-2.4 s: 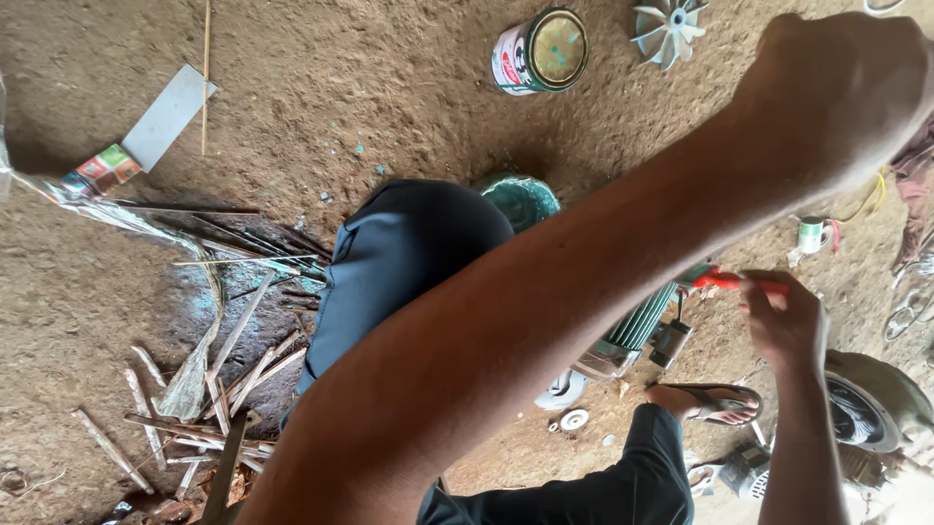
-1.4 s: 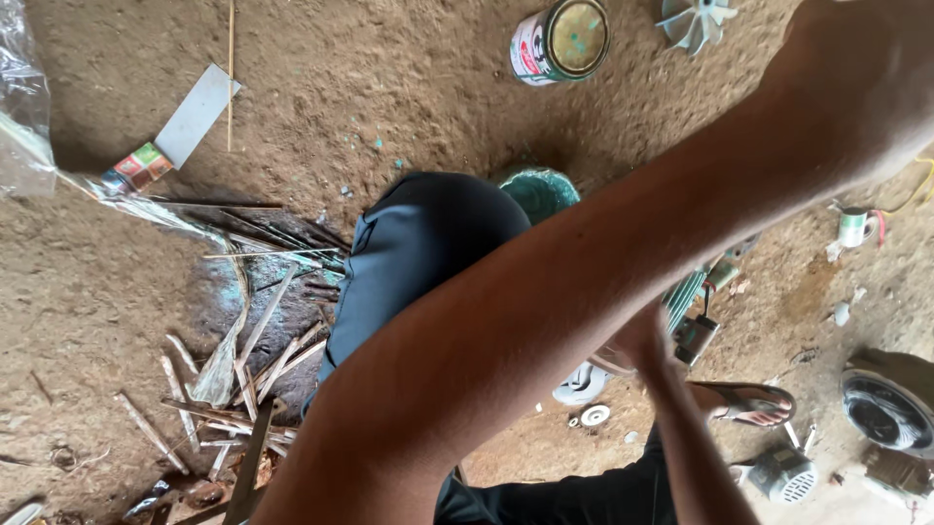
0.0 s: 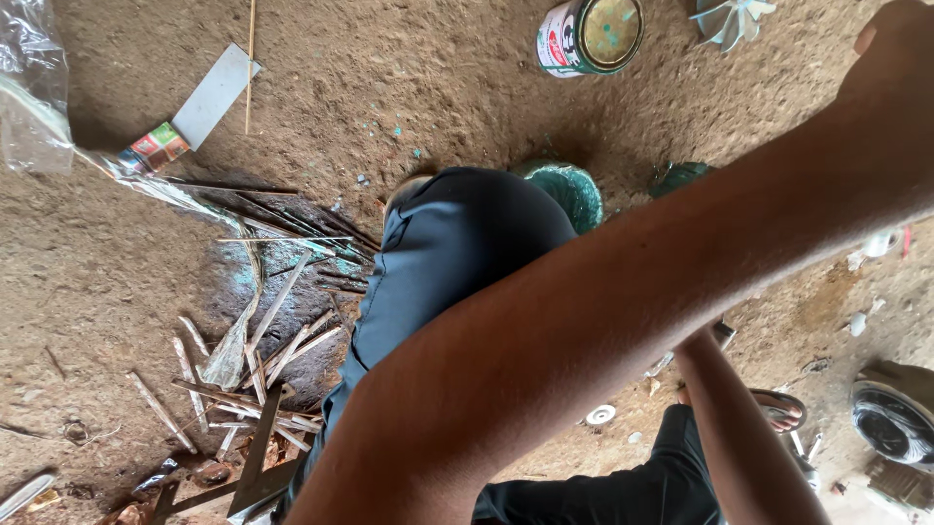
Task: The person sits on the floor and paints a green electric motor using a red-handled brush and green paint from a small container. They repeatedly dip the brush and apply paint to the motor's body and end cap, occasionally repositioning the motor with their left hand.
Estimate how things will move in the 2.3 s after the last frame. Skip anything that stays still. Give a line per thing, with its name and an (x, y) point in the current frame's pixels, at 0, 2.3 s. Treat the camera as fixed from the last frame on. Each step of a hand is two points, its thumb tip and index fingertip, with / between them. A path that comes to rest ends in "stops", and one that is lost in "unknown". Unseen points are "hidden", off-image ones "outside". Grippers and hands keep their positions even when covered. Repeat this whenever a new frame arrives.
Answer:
right hand: (630, 259)/(640, 266) (607, 300)/(617, 306)

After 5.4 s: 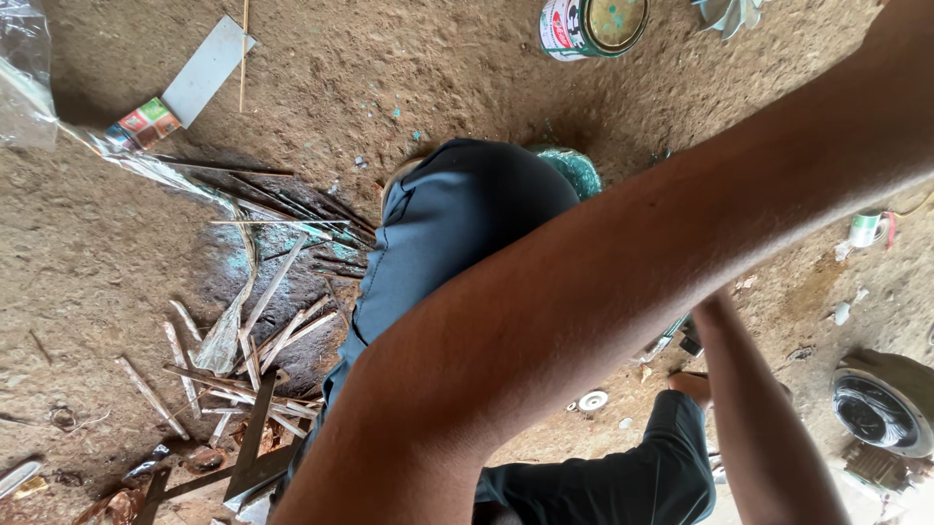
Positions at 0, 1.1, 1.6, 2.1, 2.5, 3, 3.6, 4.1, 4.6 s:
red-handled paintbrush: hidden hidden hidden (641, 271) (544, 247) (536, 266) (544, 274) (551, 290) (632, 396)
right hand: (643, 226)/(651, 230) (664, 241)/(674, 244) (625, 277)/(632, 275) (656, 278)/(655, 264) (540, 254)/(552, 239) (529, 272)/(537, 264) (551, 305)/(554, 290) (563, 329)/(562, 312) (639, 437)/(633, 417)

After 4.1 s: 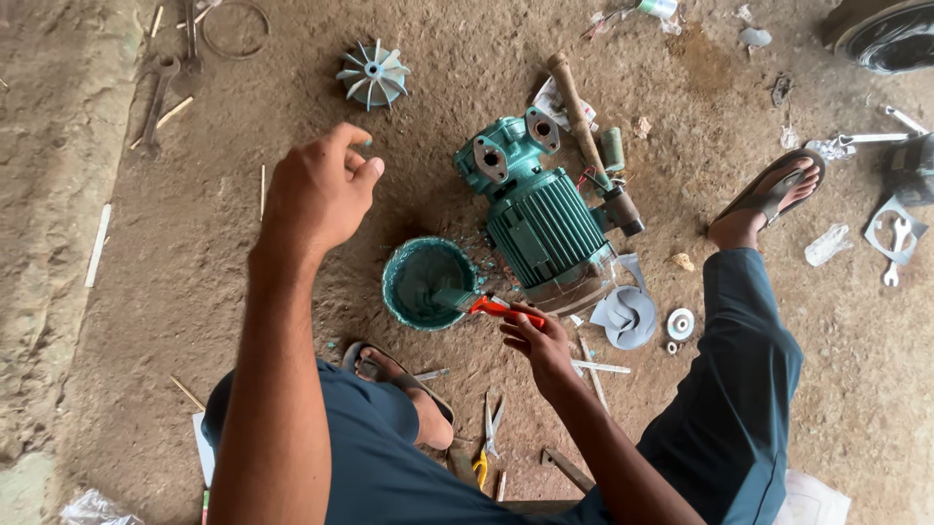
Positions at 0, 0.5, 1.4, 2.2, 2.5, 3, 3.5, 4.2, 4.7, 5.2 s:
red-handled paintbrush: (486, 305) (622, 295) (650, 283) (662, 308) (660, 297) (656, 312) (676, 304) (649, 271) (624, 326) (631, 307)
left hand: (376, 165)/(361, 144) (413, 151)/(398, 127) (485, 200)/(473, 178) (510, 225)/(496, 202) (513, 227)/(501, 205) (513, 226)/(501, 203) (512, 225)/(499, 204) (502, 222)/(491, 199) (510, 218)/(497, 195) (495, 220)/(488, 197)
right hand: (522, 316)/(515, 305) (660, 315)/(646, 306) (693, 302)/(682, 293) (698, 328)/(688, 317) (700, 322)/(689, 312) (695, 334)/(685, 322) (706, 332)/(695, 321) (667, 298)/(654, 287) (641, 366)/(627, 344) (653, 322)/(653, 308)

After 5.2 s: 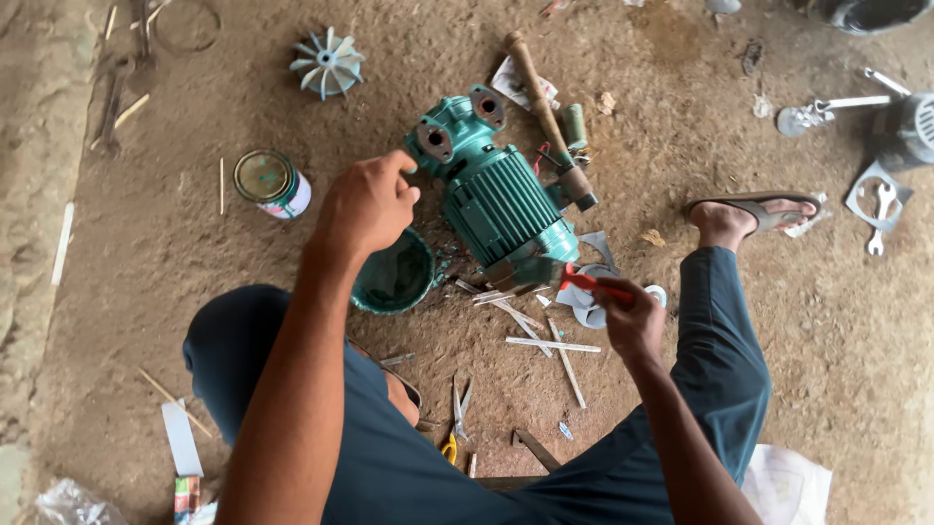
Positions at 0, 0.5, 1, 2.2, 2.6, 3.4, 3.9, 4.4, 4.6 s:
red-handled paintbrush: (578, 280) (625, 257) (555, 291) (563, 287) (574, 255) (591, 251) (622, 248) (554, 271) (531, 291)
left hand: (415, 194)/(408, 172) (417, 191)/(413, 166) (421, 193)/(415, 168) (426, 192)/(416, 168) (432, 192)/(422, 168) stops
right hand: (599, 293)/(600, 280) (650, 269)/(653, 257) (564, 317)/(554, 307) (596, 328)/(566, 313) (598, 301)/(584, 288) (629, 260)/(626, 249) (664, 254)/(659, 246) (571, 300)/(555, 291) (543, 322)/(531, 316)

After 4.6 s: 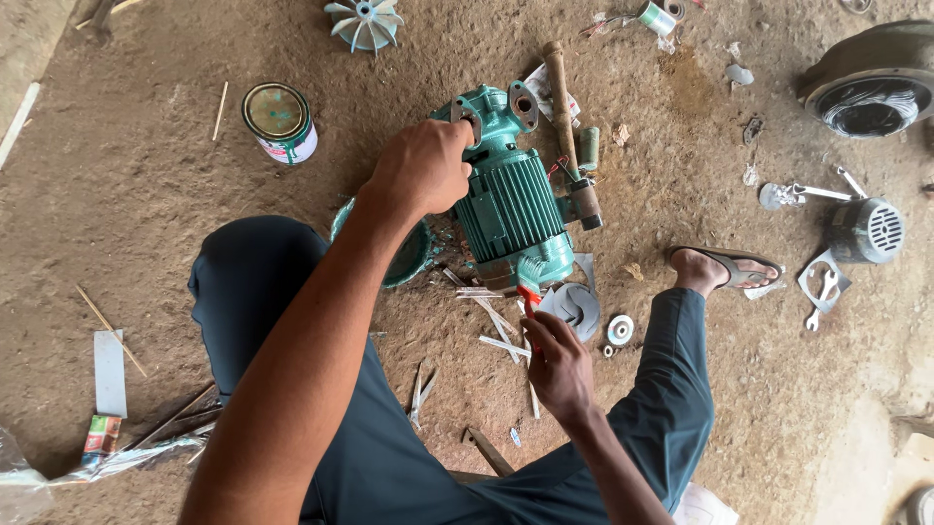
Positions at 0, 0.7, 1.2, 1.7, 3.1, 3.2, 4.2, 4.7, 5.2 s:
red-handled paintbrush: (528, 296) (558, 277) (579, 262) (559, 308) (564, 295) (571, 296) (565, 306) (568, 312) (574, 317)
left hand: (465, 170)/(459, 147) (460, 167)/(454, 144) (464, 167)/(454, 150) (467, 172)/(454, 156) (463, 177)/(470, 160) (459, 174)/(467, 159) (478, 183)/(470, 161) (479, 184)/(471, 163) (478, 189)/(471, 173)
right hand: (534, 329)/(523, 320) (577, 290)/(579, 280) (604, 283)/(609, 269) (575, 335)/(579, 324) (589, 320)/(592, 306) (593, 321)/(598, 307) (590, 331)/(593, 320) (598, 338)/(600, 328) (604, 344)/(606, 333)

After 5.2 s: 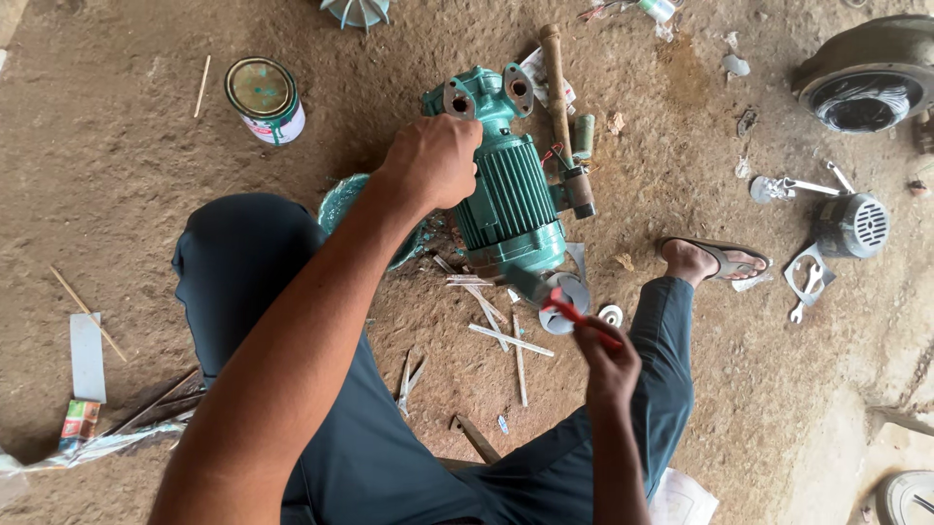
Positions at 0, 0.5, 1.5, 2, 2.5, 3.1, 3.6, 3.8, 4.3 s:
red-handled paintbrush: (559, 303) (602, 285) (526, 312) (576, 285) (620, 279) (513, 319) (608, 279) (599, 280) (498, 319)
right hand: (588, 330)/(590, 319) (626, 308)/(631, 296) (536, 347)/(532, 333) (606, 295)/(609, 287) (634, 298)/(637, 285) (524, 348)/(520, 337) (625, 298)/(629, 287) (614, 303)/(609, 292) (511, 347)/(504, 337)

